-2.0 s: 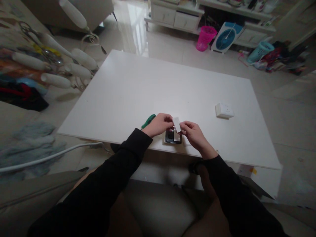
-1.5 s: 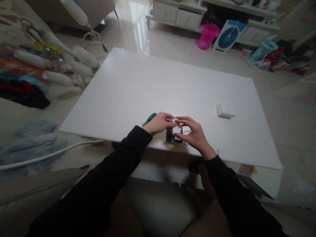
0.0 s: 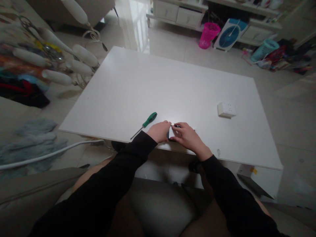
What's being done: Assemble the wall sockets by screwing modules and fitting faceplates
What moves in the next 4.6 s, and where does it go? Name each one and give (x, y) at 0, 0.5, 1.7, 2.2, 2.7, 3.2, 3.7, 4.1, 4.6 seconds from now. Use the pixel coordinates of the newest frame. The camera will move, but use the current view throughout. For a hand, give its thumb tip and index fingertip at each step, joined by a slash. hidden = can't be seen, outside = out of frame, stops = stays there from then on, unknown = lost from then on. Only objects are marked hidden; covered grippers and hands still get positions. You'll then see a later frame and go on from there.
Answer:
white square faceplate frame: hidden hidden (191, 129) (191, 136) (197, 138) (191, 130) (184, 121) (187, 116) (180, 128)
left hand: (167, 140)/(169, 129) (167, 141)/(169, 129) (168, 143)/(169, 130) (168, 142)/(169, 130) (168, 136)/(171, 124) (185, 129)/(184, 126) (176, 119)/(178, 117) (177, 116)/(177, 111) (177, 122)/(179, 118)
right hand: (171, 138)/(169, 129) (171, 138)/(170, 129) (186, 135)/(185, 124) (191, 143)/(188, 131) (197, 133)/(193, 132) (193, 125)/(190, 121) (195, 119)/(195, 116) (194, 119)/(198, 117) (180, 137)/(180, 119)

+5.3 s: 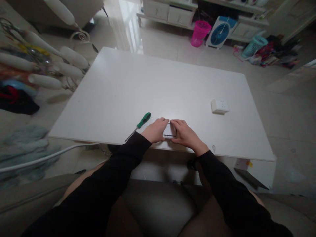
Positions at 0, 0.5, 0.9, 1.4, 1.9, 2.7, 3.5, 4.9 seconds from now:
wall switch box with dark inner plate: (169, 131) (169, 131) (169, 131) (169, 131) (169, 131) (170, 132) (173, 126) (228, 117)
left hand: (164, 137)/(170, 124) (163, 136)/(167, 126) (163, 137)/(166, 126) (164, 138)/(165, 127) (163, 139)/(165, 126) (163, 141)/(166, 125) (158, 121)/(162, 111) (174, 124)/(175, 123)
right hand: (172, 139)/(167, 122) (173, 139)/(169, 122) (172, 139)/(169, 123) (172, 139)/(169, 123) (172, 140)/(170, 125) (171, 141)/(169, 124) (167, 135)/(165, 123) (194, 122)/(194, 123)

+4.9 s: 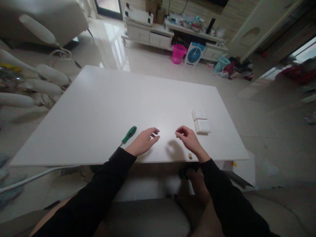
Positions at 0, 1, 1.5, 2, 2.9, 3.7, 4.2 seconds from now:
left hand: (159, 136)/(160, 134) (172, 142)/(173, 139) (172, 141)/(179, 139) (175, 143)/(178, 140) (151, 137)/(148, 136) (153, 131)/(155, 133) (154, 123)/(158, 123)
right hand: (177, 132)/(178, 133) (172, 133)/(163, 136) (173, 134)/(165, 145) (171, 135)/(167, 149) (169, 147)/(175, 141) (173, 128)/(174, 143) (171, 139)/(171, 143)

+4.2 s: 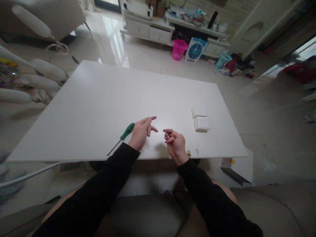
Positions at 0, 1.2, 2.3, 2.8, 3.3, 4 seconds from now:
white wall socket box: (199, 112) (199, 112) (199, 112) (193, 107) (160, 132) (166, 131)
left hand: (152, 119)/(157, 120) (151, 129)/(149, 110) (153, 130)/(157, 128) (153, 129)/(157, 126) (163, 139)/(161, 125) (166, 138)/(169, 123)
right hand: (169, 135)/(169, 139) (166, 131)/(168, 124) (194, 115)/(201, 112) (188, 111)/(197, 105) (160, 142)/(170, 124) (174, 129)/(179, 129)

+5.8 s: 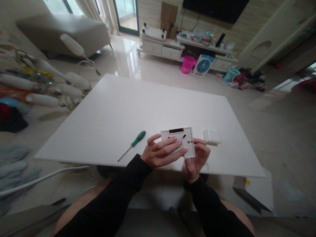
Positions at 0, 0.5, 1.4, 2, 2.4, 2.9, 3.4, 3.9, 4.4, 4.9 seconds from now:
white wall socket box: (178, 142) (183, 143) (181, 144) (180, 142) (173, 138) (172, 142) (179, 149) (180, 161) (179, 159) (180, 157)
left hand: (175, 150)/(188, 155) (173, 146)/(184, 142) (175, 141)/(173, 131) (174, 143)/(172, 130) (179, 154)/(167, 125) (175, 158)/(172, 127) (178, 163)/(182, 136) (185, 155)/(185, 146) (184, 151)/(183, 145) (183, 150)/(184, 143)
right hand: (186, 157)/(193, 147) (189, 150)/(197, 138) (187, 152)/(193, 134) (182, 150)/(195, 134) (175, 149)/(187, 141) (174, 158)/(179, 147) (177, 157)/(184, 155) (186, 148)/(189, 159) (187, 144)/(188, 155) (193, 146)/(190, 153)

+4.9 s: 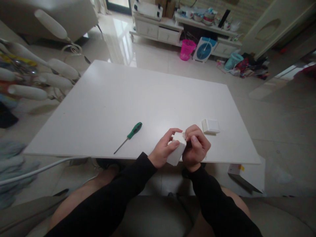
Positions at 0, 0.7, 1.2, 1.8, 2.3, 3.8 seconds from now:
left hand: (179, 141)/(181, 133) (182, 146)/(182, 134) (179, 142)/(180, 135) (178, 139)/(178, 137) (175, 136)/(179, 138) (175, 136)/(177, 141)
right hand: (191, 136)/(187, 144) (196, 145)/(188, 149) (188, 139)/(186, 147) (186, 134)/(184, 144) (176, 134)/(182, 142) (175, 136)/(181, 143)

